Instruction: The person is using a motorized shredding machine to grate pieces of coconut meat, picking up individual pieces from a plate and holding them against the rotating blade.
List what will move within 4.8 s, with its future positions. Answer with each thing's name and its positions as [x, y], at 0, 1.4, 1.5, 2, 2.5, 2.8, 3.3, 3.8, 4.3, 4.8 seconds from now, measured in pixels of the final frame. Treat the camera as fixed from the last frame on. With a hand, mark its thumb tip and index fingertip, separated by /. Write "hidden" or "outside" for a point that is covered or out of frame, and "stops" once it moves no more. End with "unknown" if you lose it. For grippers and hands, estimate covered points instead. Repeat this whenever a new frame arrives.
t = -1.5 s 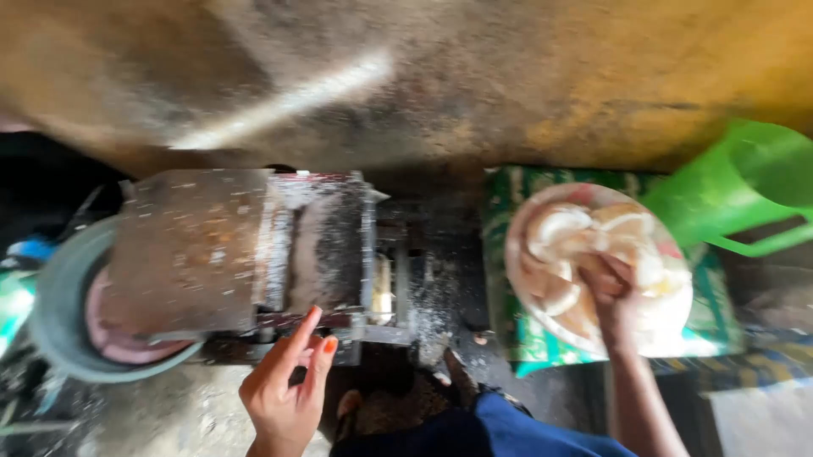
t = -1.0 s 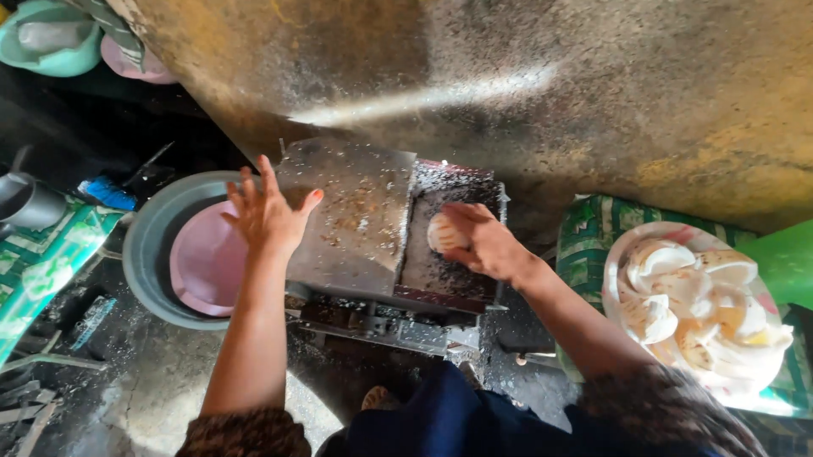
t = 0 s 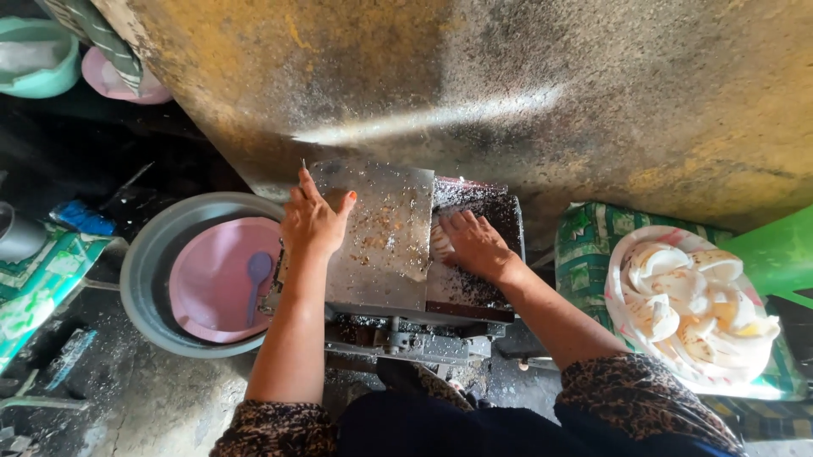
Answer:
brown-streaked coconut piece: [442, 237] [438, 240] [437, 243] [436, 249] [435, 256] [431, 258] hidden hidden hidden hidden
rounded tan coconut piece: hidden hidden hidden hidden hidden hidden hidden [651, 261] [660, 250] [598, 223]
right hand: [445, 266]/[441, 222] [440, 259]/[449, 246] [441, 256]/[447, 253] [443, 255]/[447, 254] [446, 265]/[450, 261] [423, 271]/[438, 262] [452, 254]/[456, 255] [432, 261]/[433, 262] [616, 237]/[622, 237] [610, 238]/[619, 205]

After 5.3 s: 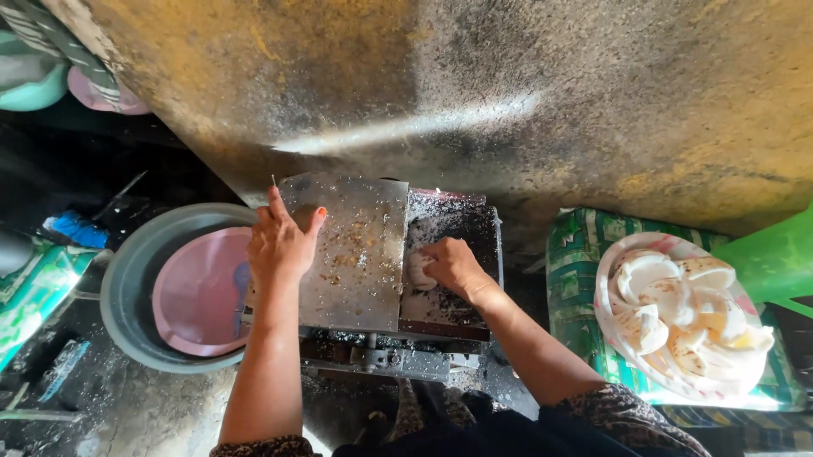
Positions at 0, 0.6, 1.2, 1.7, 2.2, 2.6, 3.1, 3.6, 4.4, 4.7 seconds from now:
angular white coconut piece: [644, 329] [644, 329] [644, 329] [644, 329] [644, 329] [644, 329] [644, 329] [654, 324] [432, 249] [420, 242]
right hand: [425, 268]/[418, 256] [427, 264]/[422, 255] [411, 262]/[418, 252] [429, 259]/[430, 263] [423, 270]/[427, 271] [426, 265]/[427, 268] [411, 278]/[415, 271] [627, 293]/[656, 284] [450, 243]/[429, 234] [435, 255]/[430, 231]

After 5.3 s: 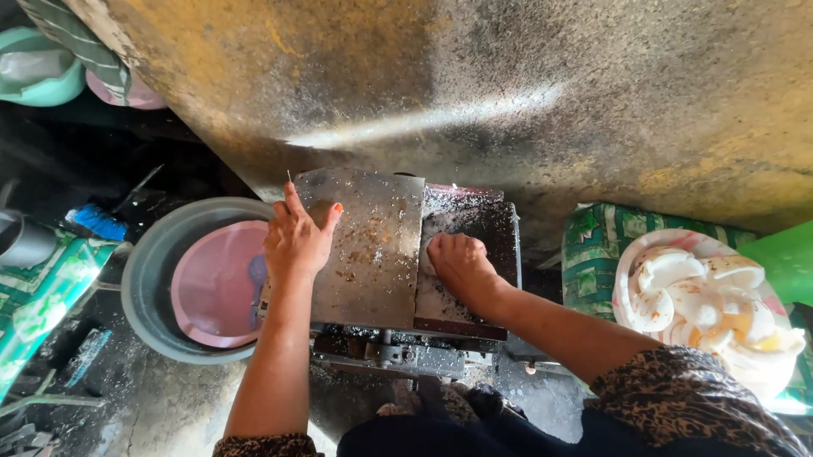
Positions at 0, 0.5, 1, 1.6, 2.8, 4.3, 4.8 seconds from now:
right hand: [449, 258]/[444, 239] [438, 278]/[446, 240] [433, 267]/[430, 229] [427, 265]/[437, 250] [439, 293]/[449, 282] [424, 275]/[425, 276] [634, 311]/[674, 287]

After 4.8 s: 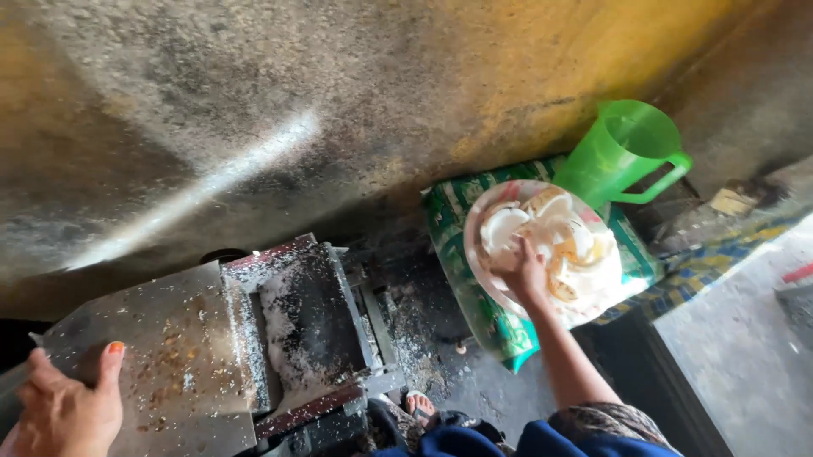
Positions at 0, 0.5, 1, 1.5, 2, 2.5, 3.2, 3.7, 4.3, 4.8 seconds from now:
brown-flecked coconut wedge: [507, 261] [357, 299] [278, 313] [284, 300] [283, 308] hidden hidden hidden hidden hidden
curved white coconut piece: [503, 228] [503, 228] [503, 228] [503, 228] [503, 228] [503, 228] [503, 228] [505, 225] [350, 266] [271, 309]
left hand: [112, 340]/[26, 357] [114, 341]/[40, 354] [116, 342]/[40, 350] [115, 338]/[39, 349] [111, 341]/[39, 352] [119, 335]/[43, 347] [113, 341]/[30, 355] [117, 342]/[30, 356] [103, 353]/[27, 366] [108, 348]/[37, 357]
right hand: [491, 273]/[513, 237] [374, 295]/[366, 279] [284, 302]/[283, 303] [283, 299]/[292, 301] [297, 301]/[297, 294] [304, 305]/[306, 303] [270, 313]/[259, 299] [487, 245]/[488, 212] [381, 267]/[361, 229] [283, 310]/[267, 288]

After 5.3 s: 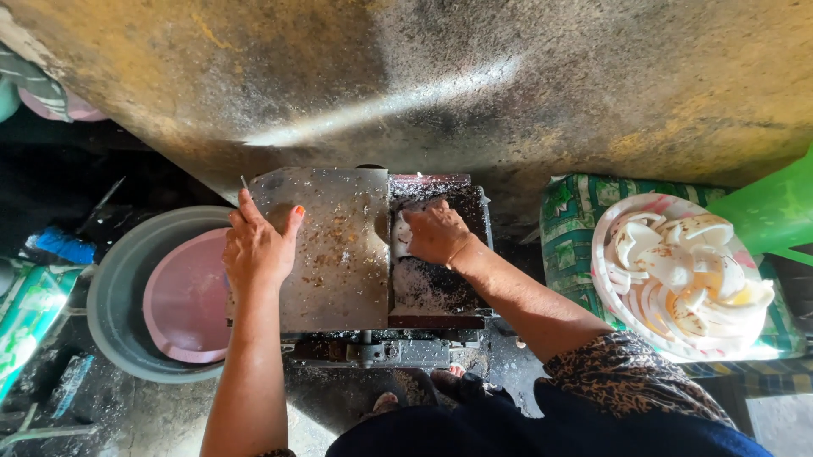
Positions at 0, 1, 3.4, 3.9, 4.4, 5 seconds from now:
curved white coconut piece: [405, 231] [422, 240] hidden [411, 270] [411, 270] hidden
large round coconut piece: [633, 241] [633, 241] [633, 241] [643, 243] [523, 248] [413, 234]
right hand: [409, 241]/[405, 225] [424, 249]/[420, 234] [386, 271]/[390, 275] [629, 233]/[641, 220] [565, 246]/[546, 208] [423, 233]/[417, 218]

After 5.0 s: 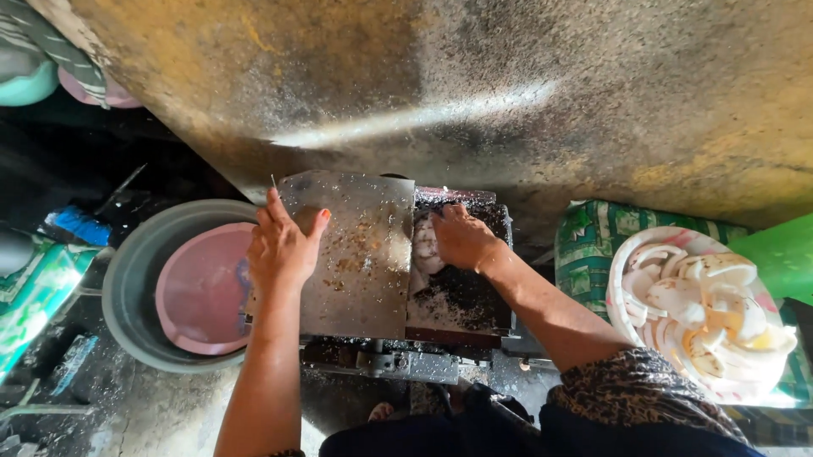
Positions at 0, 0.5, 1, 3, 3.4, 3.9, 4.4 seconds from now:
large round coconut piece: [429, 244] [430, 250] [421, 252] [424, 271] [421, 261] hidden hidden
right hand: [439, 244]/[434, 228] [450, 261]/[434, 234] [426, 249]/[428, 237] [436, 279]/[432, 270] [427, 281]/[428, 258] [427, 269]/[431, 270] [431, 260]/[431, 267]

